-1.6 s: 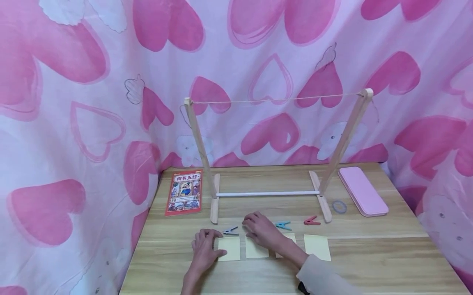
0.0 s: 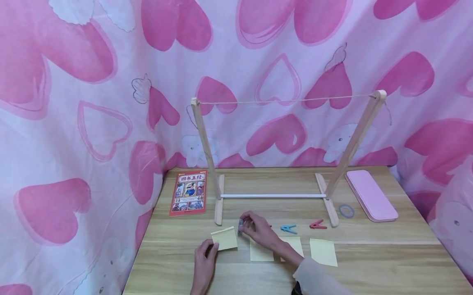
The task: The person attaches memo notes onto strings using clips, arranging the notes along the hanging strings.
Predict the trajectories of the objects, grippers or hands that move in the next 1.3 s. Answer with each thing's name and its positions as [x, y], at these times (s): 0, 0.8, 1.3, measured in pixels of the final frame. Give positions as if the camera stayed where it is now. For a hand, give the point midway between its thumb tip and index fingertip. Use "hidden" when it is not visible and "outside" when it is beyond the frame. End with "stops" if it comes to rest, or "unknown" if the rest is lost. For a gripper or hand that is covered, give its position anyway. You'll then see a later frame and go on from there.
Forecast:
yellow memo note: [225, 239] [223, 213] [229, 157]
gray clothespin: [241, 225] [249, 178] [239, 132]
left hand: [220, 246] [214, 216] [218, 162]
right hand: [240, 226] [249, 177] [240, 125]

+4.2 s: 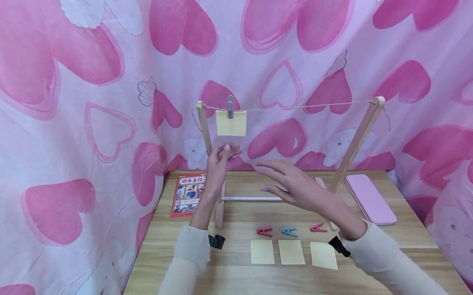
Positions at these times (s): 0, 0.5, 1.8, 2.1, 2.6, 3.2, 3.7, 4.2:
yellow memo note: [262, 252] [262, 252] [262, 252] [260, 247] [260, 246] [257, 236] [256, 235] [259, 229]
red clothespin: [264, 232] [264, 232] [263, 232] [264, 231] [264, 227] [272, 219] [272, 221] [276, 212]
left hand: [231, 145] [242, 206] [255, 244] [255, 244] [253, 242] [253, 230] [250, 229] [251, 223]
right hand: [259, 181] [272, 197] [269, 232] [271, 232] [269, 227] [271, 219] [272, 221] [274, 212]

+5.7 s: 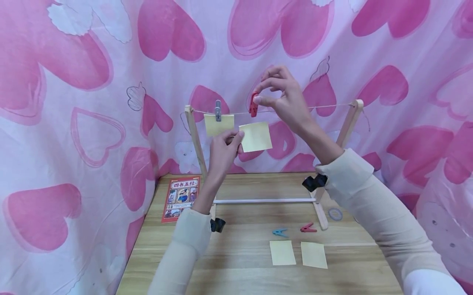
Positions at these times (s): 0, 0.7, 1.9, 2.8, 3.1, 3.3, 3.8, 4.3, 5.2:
yellow memo note: [256, 137] [253, 130] [252, 131] [250, 131] [251, 130] [251, 123] stops
red clothespin: [253, 105] [252, 104] [249, 112] stops
left hand: [245, 134] [243, 124] [242, 126] [241, 135] [242, 142] [242, 151] [252, 203] [274, 237] [273, 246]
right hand: [255, 95] [252, 94] [250, 104] [265, 147] [278, 169] [286, 176] [296, 196] [294, 209] [287, 230]

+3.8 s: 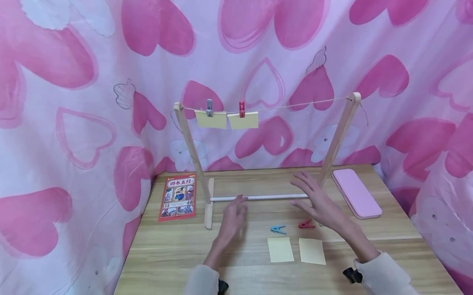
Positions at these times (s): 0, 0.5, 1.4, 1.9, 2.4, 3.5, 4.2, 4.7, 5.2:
yellow memo note: [280, 249] [280, 249] [275, 247] [271, 246] [263, 240] [261, 225] [266, 185] [275, 154] [281, 134]
blue clothespin: hidden hidden [278, 230] [278, 230] [278, 230] [279, 230] [285, 219] [302, 165] [290, 107]
left hand: [248, 201] [271, 235] [271, 244] [265, 242] [258, 233] [253, 223] [255, 184] [264, 153] [268, 134]
right hand: [292, 194] [292, 207] [285, 227] [282, 234] [285, 233] [286, 232] [286, 216] [308, 163] [293, 102]

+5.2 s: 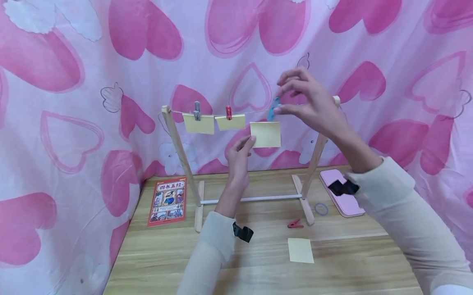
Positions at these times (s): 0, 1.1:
yellow memo note: [266, 134] [263, 124]
blue clothespin: [273, 109] [262, 107]
left hand: [255, 135] [253, 126]
right hand: [277, 104] [263, 100]

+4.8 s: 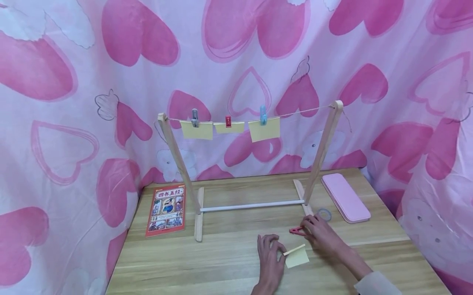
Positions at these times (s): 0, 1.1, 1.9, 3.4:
yellow memo note: [296, 256] [282, 238] [296, 155] [298, 128]
red clothespin: [296, 231] [302, 210] [310, 121] [297, 110]
left hand: [287, 255] [274, 233] [284, 150] [287, 126]
right hand: [304, 233] [308, 210] [317, 113] [301, 103]

